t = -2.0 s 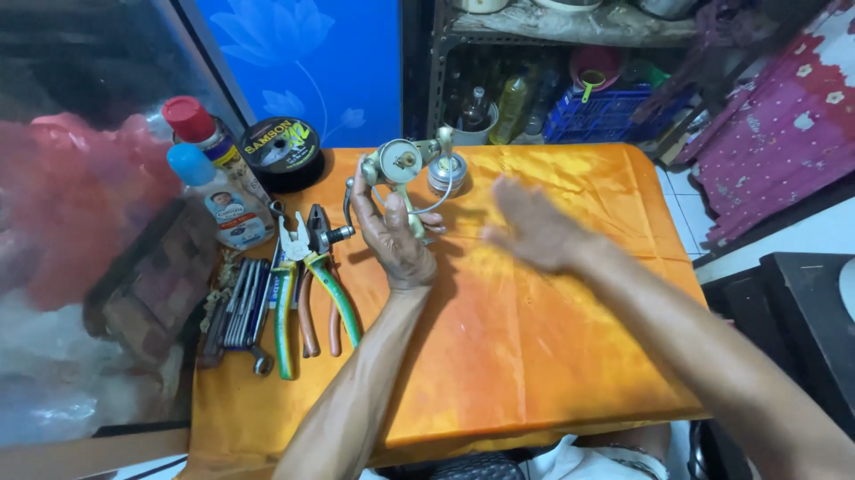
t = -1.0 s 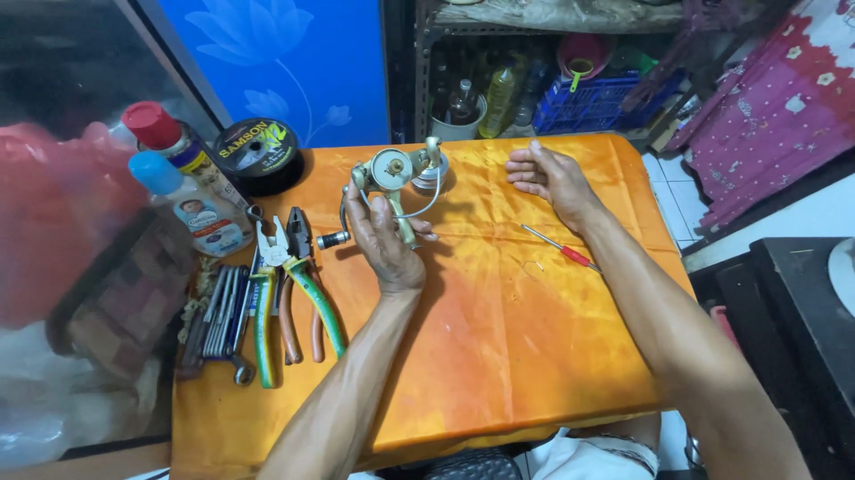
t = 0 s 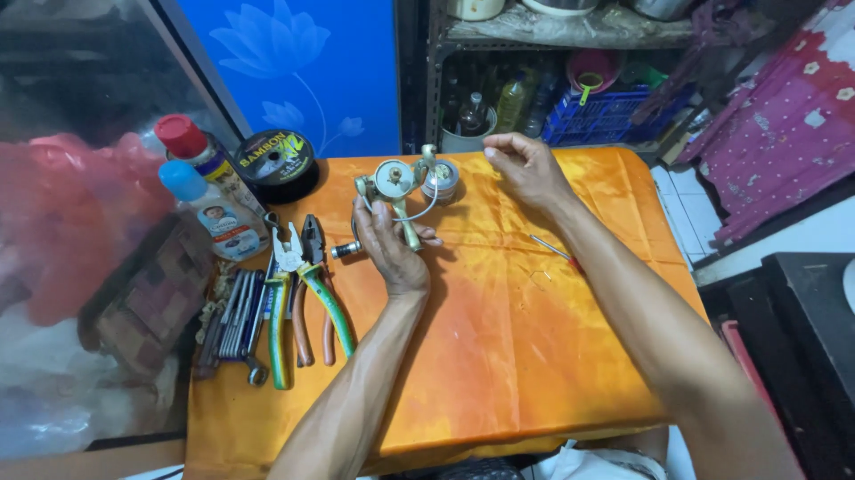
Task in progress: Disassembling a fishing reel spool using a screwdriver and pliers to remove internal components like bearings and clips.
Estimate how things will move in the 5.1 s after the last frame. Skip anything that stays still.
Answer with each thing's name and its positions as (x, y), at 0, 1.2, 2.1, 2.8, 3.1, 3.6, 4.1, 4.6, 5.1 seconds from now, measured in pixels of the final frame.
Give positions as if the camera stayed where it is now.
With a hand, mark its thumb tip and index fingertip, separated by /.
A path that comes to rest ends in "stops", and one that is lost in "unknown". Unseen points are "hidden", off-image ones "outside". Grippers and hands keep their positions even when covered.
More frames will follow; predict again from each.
gold fishing reel body: (394, 187) (553, 216) (589, 195) (606, 221) stops
silver reel spool: (441, 180) (441, 180) (443, 177) (487, 260) (481, 261) (477, 255) (463, 247) (459, 237) (467, 258)
small round gold drag knob: (442, 172) (442, 172) (442, 171) (488, 260) (487, 260) (488, 257) (546, 304) (538, 313) (538, 313)
left hand: (374, 206)/(365, 188) (507, 242)/(494, 188) (463, 193)/(428, 152) (508, 271)/(492, 240) (503, 269)/(484, 246) (493, 264)/(480, 243) (497, 258)/(470, 230) (491, 248)/(476, 224) (478, 250)/(491, 240)
right hand: (484, 156)/(486, 141) (567, 225)/(563, 186) (608, 199)/(612, 173) (647, 191)/(642, 178) (505, 268)/(498, 261) (499, 262)/(499, 252) (555, 306)/(556, 301) (551, 289)/(546, 269) (546, 290)/(543, 270)

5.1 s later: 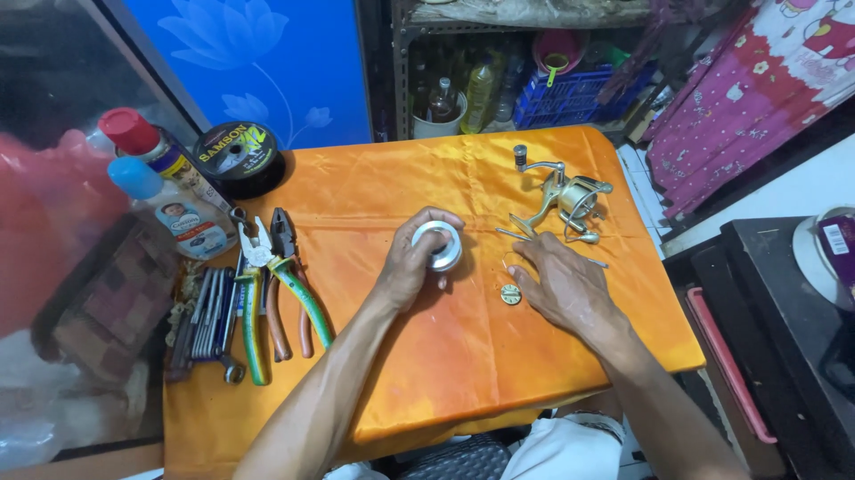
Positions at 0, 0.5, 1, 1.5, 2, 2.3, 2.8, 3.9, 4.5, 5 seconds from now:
silver reel spool: (437, 245) (464, 270) (462, 268) (451, 257) (458, 265) stops
left hand: (448, 236)/(461, 225) (467, 275)/(493, 252) (463, 273)/(493, 241) (454, 268)/(487, 225) (457, 269)/(488, 221) (459, 274)/(492, 223) (460, 274)/(491, 227) (464, 276)/(487, 220) (454, 263)/(481, 220) (459, 268)/(482, 221)
right hand: (517, 272)/(514, 252) (514, 263)/(508, 250) (511, 241)/(509, 206) (515, 245)/(508, 228) (482, 241)/(477, 238) (478, 240)/(477, 248) (482, 242)/(485, 256) (486, 253)/(486, 237) (510, 228)/(501, 229) (505, 234)/(512, 216)

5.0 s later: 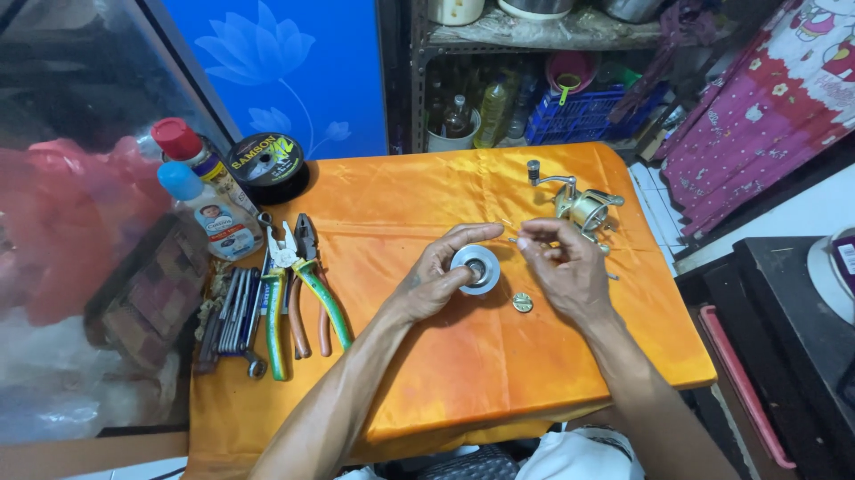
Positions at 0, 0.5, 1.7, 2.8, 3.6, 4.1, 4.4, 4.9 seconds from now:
left hand: (472, 274)/(496, 230) (478, 275)/(499, 228) (467, 261)/(495, 223) (476, 263)/(500, 240) (473, 255)/(493, 235) (472, 257)/(491, 230) (473, 265)/(487, 227) (475, 264)/(483, 220)
right hand: (518, 243)/(525, 226) (509, 240)/(511, 217) (501, 262)/(487, 239) (487, 258)/(473, 234) (482, 264)/(482, 259) (483, 268)/(472, 256) (487, 275)/(474, 261) (488, 278)/(472, 261)

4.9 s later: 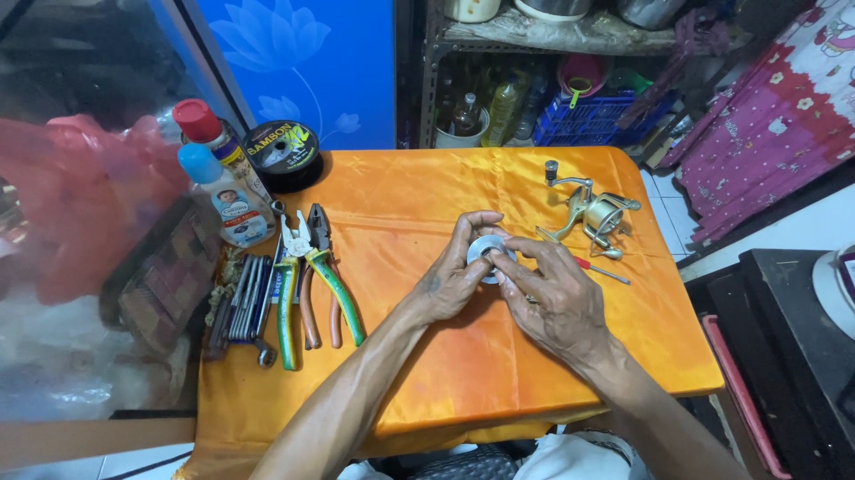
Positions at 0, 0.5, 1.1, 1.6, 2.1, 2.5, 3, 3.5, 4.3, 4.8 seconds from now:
silver reel spool: (489, 257) (490, 258) (490, 270) (488, 275) stops
left hand: (490, 262)/(500, 218) (492, 267)/(500, 221) (508, 313)/(513, 235) (516, 322)/(512, 237) (518, 321)/(514, 240) (510, 320)/(509, 235) (507, 325)/(510, 238) (473, 320)/(513, 235) (493, 334)/(505, 238) (504, 334)/(489, 227)
right hand: (506, 276)/(490, 259) (500, 277)/(490, 257) (505, 297)/(489, 272) (505, 308)/(480, 278) (510, 309)/(483, 274) (490, 310)/(488, 267) (489, 310)/(478, 275) (489, 301)/(504, 265) (495, 308)/(505, 285) (494, 306)/(489, 285)

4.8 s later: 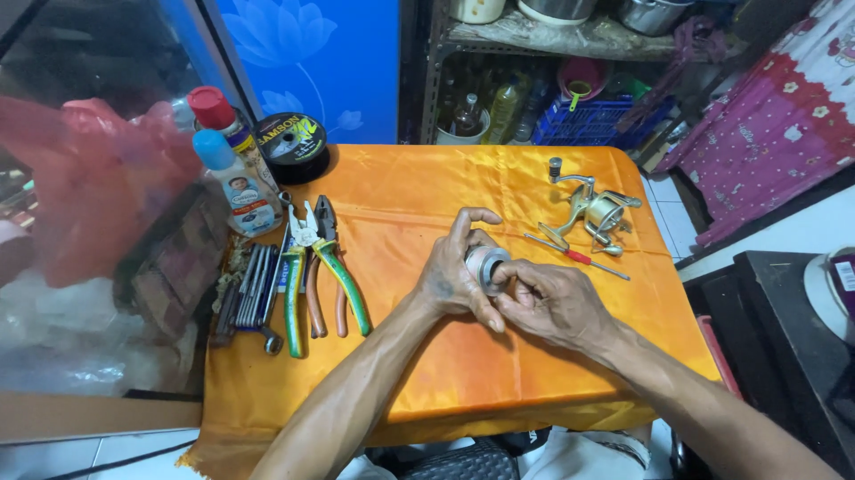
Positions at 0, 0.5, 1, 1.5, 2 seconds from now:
left hand: (507, 325)/(494, 221) (444, 279)/(499, 228) (413, 243)/(504, 235) (404, 244)/(512, 237) (527, 290)/(513, 231)
right hand: (498, 298)/(493, 278) (502, 294)/(511, 243) (487, 280)/(495, 236) (483, 285)/(491, 237) (543, 280)/(541, 237)

